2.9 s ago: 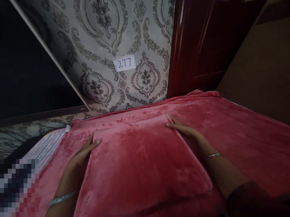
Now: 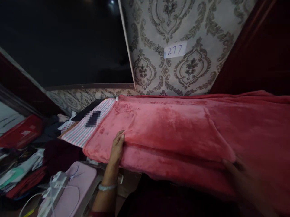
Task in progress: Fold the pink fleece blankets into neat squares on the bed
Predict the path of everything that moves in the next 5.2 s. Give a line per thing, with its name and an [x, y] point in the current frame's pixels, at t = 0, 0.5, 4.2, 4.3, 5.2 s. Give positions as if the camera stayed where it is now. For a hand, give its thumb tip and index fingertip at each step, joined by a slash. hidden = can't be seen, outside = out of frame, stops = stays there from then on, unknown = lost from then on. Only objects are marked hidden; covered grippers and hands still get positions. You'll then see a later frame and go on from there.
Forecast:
folded pink fleece blanket: [173, 130] [167, 126] [169, 128] [171, 128] [171, 126]
left hand: [126, 134]/[129, 133] [130, 139]/[128, 132] unknown
right hand: [221, 155]/[218, 153] [219, 155]/[216, 148] [200, 110]/[198, 105] [201, 112]/[200, 107] [216, 141]/[213, 129]

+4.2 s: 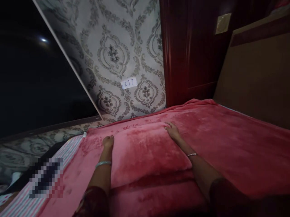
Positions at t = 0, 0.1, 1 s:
right hand: [164, 126]/[162, 122] [165, 127]/[164, 123] [180, 154]/[177, 141]

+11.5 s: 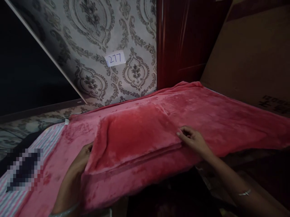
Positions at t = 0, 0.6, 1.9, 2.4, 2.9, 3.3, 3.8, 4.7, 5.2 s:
folded pink fleece blanket: [132, 136] [139, 136] [138, 135] [135, 141] [136, 136] [132, 136] [135, 135] [133, 138] [136, 135]
left hand: [104, 149]/[102, 147] [99, 165]/[100, 162] [89, 165]/[88, 159] [85, 169]/[92, 168] unknown
right hand: [175, 132]/[179, 135] [178, 138]/[182, 138] [184, 139]/[184, 139] unknown

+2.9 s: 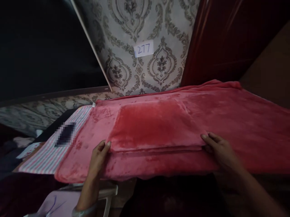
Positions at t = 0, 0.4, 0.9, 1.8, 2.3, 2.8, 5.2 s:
folded pink fleece blanket: [154, 127] [151, 125] [153, 125] [151, 128] [154, 126] [153, 117] [155, 126]
right hand: [199, 134]/[204, 140] [199, 125]/[197, 126] [182, 103]/[185, 110] [187, 108]/[184, 104] [201, 136]/[192, 127] [183, 90]/[183, 81] [193, 138]/[195, 143]

